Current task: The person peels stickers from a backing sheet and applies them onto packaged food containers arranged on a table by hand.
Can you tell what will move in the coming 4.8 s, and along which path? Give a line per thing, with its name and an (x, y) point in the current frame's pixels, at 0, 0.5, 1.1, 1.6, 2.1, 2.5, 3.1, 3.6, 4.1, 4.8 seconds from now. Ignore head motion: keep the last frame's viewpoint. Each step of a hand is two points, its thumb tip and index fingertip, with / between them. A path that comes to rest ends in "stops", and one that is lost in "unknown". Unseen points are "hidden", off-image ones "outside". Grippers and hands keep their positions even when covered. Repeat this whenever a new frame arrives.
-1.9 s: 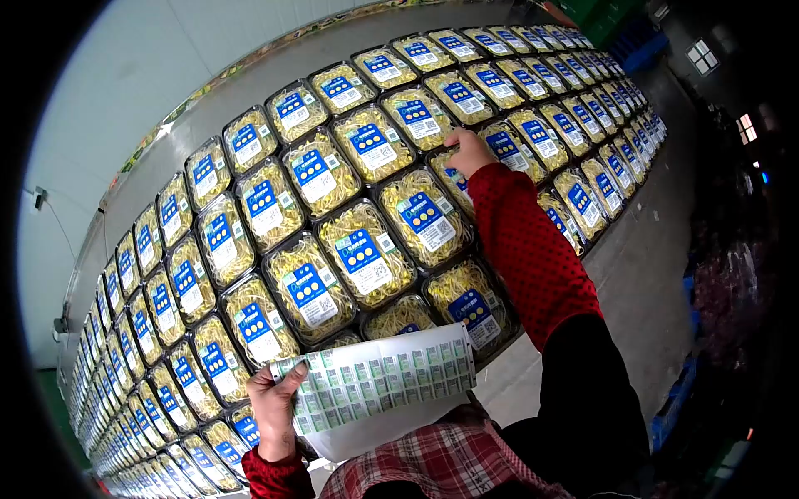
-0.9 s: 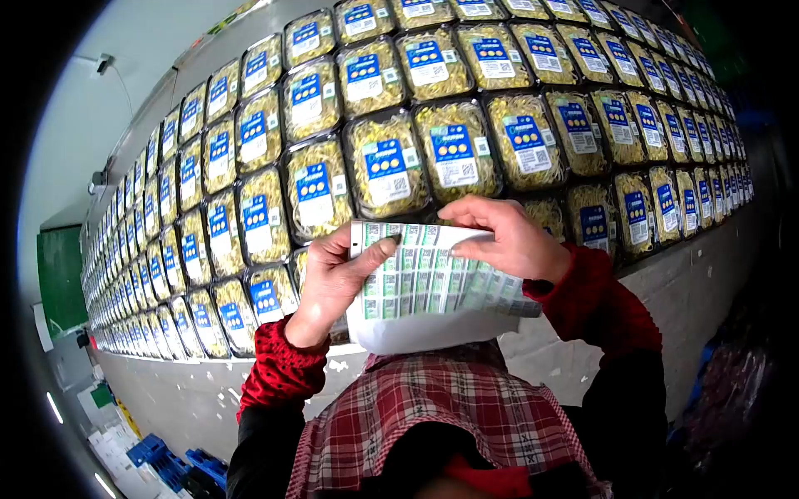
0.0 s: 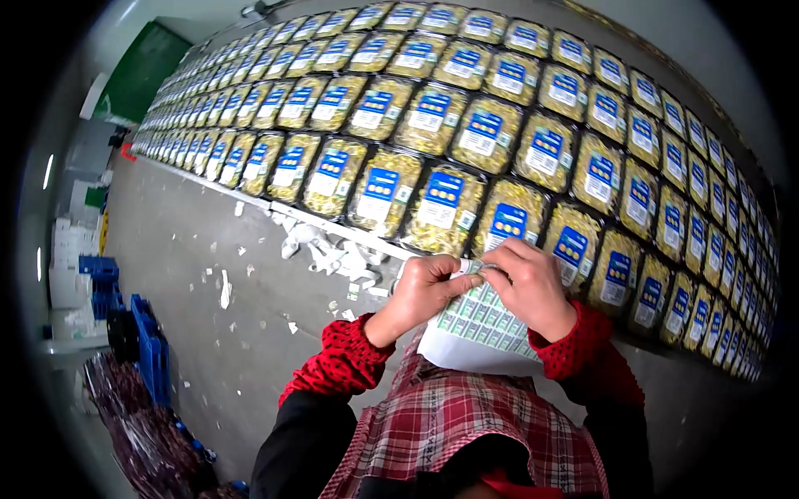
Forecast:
white backing sheet with green stickers: (481, 324) (408, 296) (302, 308) (301, 296) (309, 293) (326, 295) (367, 307) (447, 291) (489, 284) (499, 304)
small green stickers: hidden (388, 229) (378, 172) (412, 174) (441, 173) (511, 202) (573, 233) hidden hidden hidden
left hand: (476, 279)/(454, 289) (379, 259)/(375, 260) (251, 277)/(256, 280) (250, 267)/(255, 266) (257, 259)/(261, 261) (268, 258)/(273, 254) (302, 257)/(305, 249) (371, 224)/(376, 221) (414, 221)/(419, 211) (425, 228)/(424, 219)
right hand: (490, 269)/(491, 263) (399, 227)/(403, 230) (372, 169)/(382, 175) (412, 170)/(419, 173) (440, 173)/(449, 171) (501, 200)/(519, 195) (569, 226)/(584, 216) (570, 254)/(566, 253) (579, 307)/(585, 277) (588, 319)/(585, 326)

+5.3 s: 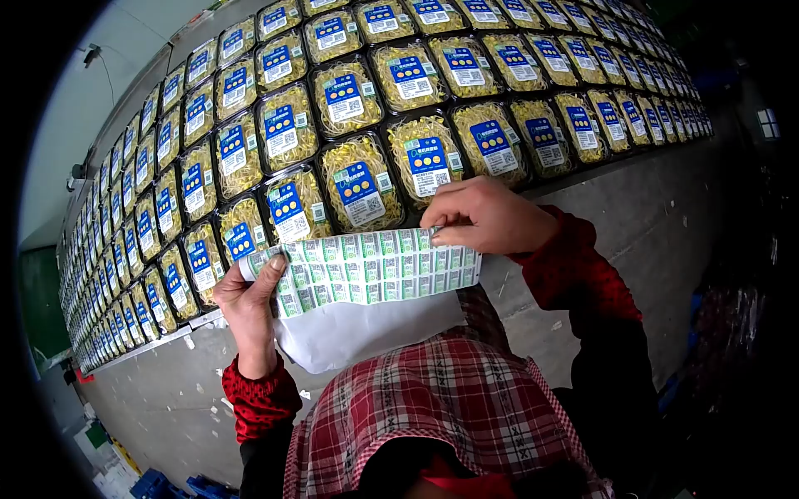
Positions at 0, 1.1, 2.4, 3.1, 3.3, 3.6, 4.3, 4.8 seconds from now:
white backing sheet with green stickers: (368, 287) (381, 260) (469, 201) (570, 232) (605, 212) (643, 172) (657, 145) (648, 156)
left hand: (278, 260)/(274, 254) (297, 228)/(295, 224) (396, 165)/(388, 165) (519, 231)/(512, 228) (574, 202)/(563, 199) (622, 154)/(613, 152) (643, 122)/(638, 123) (626, 127)/(620, 130)
right hand: (442, 240)/(435, 230) (478, 129)/(491, 130) (608, 101)/(611, 96) (601, 118)/(597, 102) (621, 181)/(607, 155) (652, 148)/(642, 141) (652, 127)/(650, 121) (649, 139)/(650, 134)

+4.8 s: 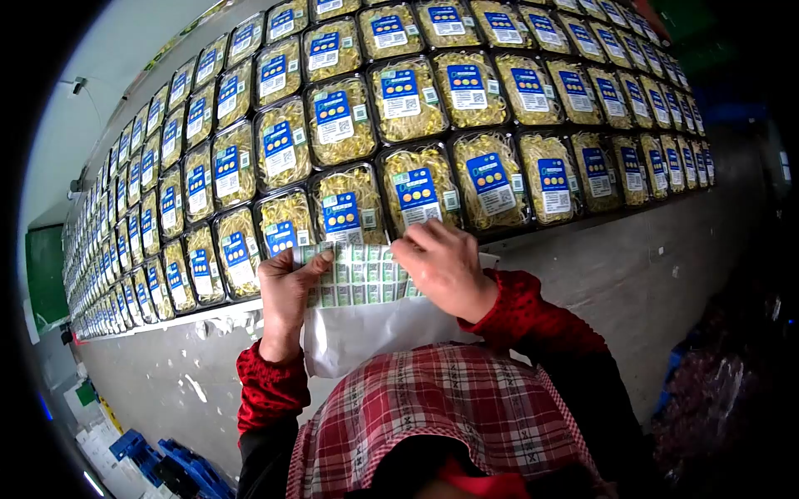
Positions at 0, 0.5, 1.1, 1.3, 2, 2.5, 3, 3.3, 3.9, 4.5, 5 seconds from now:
white backing sheet with green stickers: (372, 297) (397, 293) (414, 291) (421, 289) (542, 233) (588, 202) (569, 180) (538, 181) (468, 184) (466, 177) (479, 177)
small green stickers: hidden hidden hidden hidden hidden hidden hidden hidden (473, 60) (516, 64) (547, 61)
left hand: (328, 254)/(325, 255) (325, 250)/(323, 249) (337, 250)/(334, 247) (341, 246)/(337, 245) (482, 177)/(469, 176) (541, 154)/(534, 158) (539, 159)/(523, 162) (508, 149)/(482, 175) (364, 149)/(384, 168) (354, 146)/(374, 167) (368, 139)/(387, 161)
right hand: (410, 257)/(406, 251) (480, 161)/(484, 163) (544, 156)/(550, 155) (557, 158)/(573, 155) (625, 143)/(631, 131) (626, 138)/(622, 121) (577, 156)/(570, 139) (529, 140)/(528, 127) (476, 55)/(475, 61) (511, 58)/(518, 58) (547, 61)/(558, 59)

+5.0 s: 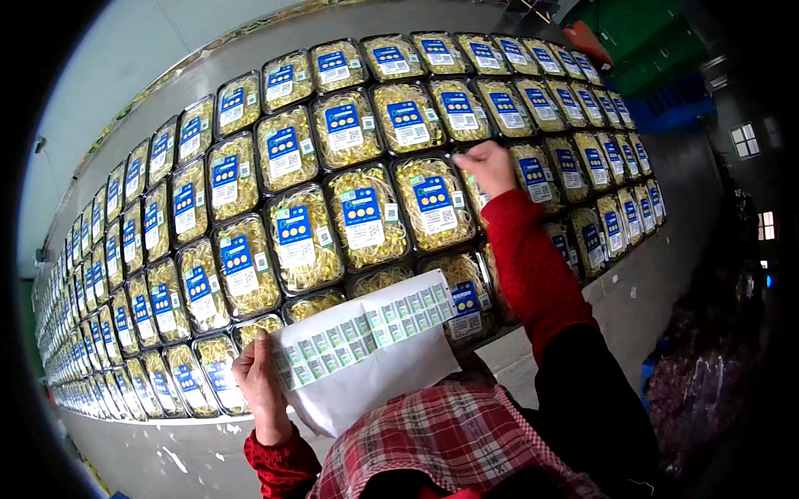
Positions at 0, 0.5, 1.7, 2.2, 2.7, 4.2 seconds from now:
white backing sheet with green stickers: (365, 349) (385, 343) (563, 281) (574, 263) (563, 258) (567, 359)
small green stickers: (457, 160) (498, 157) hidden hidden hidden hidden
left hand: (258, 332)/(278, 347) (273, 323)/(295, 345) (532, 251)/(524, 250) (540, 241)/(530, 234) (527, 251)/(510, 242) (525, 346)/(514, 346)
right hand: (455, 163)/(471, 154) (497, 155)/(511, 140) (554, 234)/(561, 234) (557, 147)/(563, 152) (597, 238)/(590, 225) (600, 321)/(602, 320)

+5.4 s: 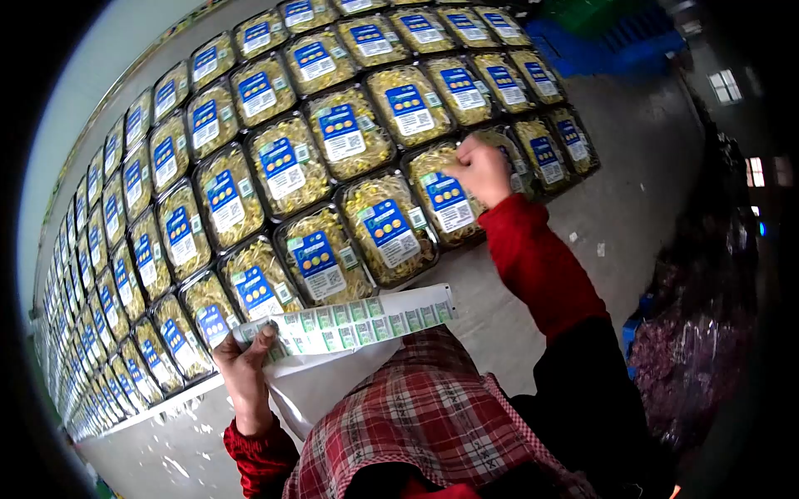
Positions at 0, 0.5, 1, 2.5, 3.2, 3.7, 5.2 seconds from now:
white backing sheet with green stickers: (343, 337) (384, 306) (445, 253) (478, 163) (505, 174) (499, 159) (437, 158)
left hand: (267, 329)/(262, 325) (310, 286)/(302, 283) (381, 218)/(371, 216) (428, 123)/(417, 129) (459, 123)/(447, 128) (447, 119)/(436, 124) (390, 133)/(383, 136)
right hand: (447, 170)/(463, 158) (487, 149)/(487, 131) (538, 134)/(535, 114) (502, 133)/(507, 131) (564, 125)/(574, 127) (523, 63)/(527, 57) (443, 126)/(420, 110)

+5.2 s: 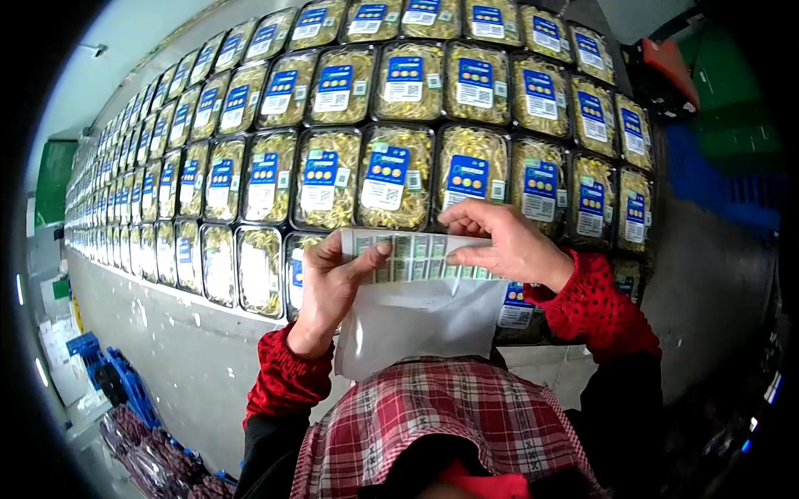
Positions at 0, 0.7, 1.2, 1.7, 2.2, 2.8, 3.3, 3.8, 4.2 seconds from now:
white backing sheet with green stickers: (418, 293) (332, 288) (339, 283) (352, 272) (336, 265) (333, 243) (284, 239) (228, 226) (200, 221)
small green stickers: hidden hidden hidden (459, 164) (464, 80) (415, 55) hidden hidden hidden
left hand: (385, 247)/(383, 242) (306, 212)/(310, 238) (318, 205)/(309, 238) (290, 192)/(300, 216) (243, 201)/(249, 231) (261, 189)/(266, 216) (227, 202)/(240, 216) (200, 213)/(205, 209) (190, 202)/(191, 206)
right hand: (453, 258)/(447, 223) (333, 222)/(333, 212) (351, 219)/(349, 211) (463, 150)/(462, 150) (464, 76)/(474, 77) (408, 46)/(421, 37) (336, 48)/(352, 33) (255, 104)/(260, 90) (197, 184)/(192, 173)

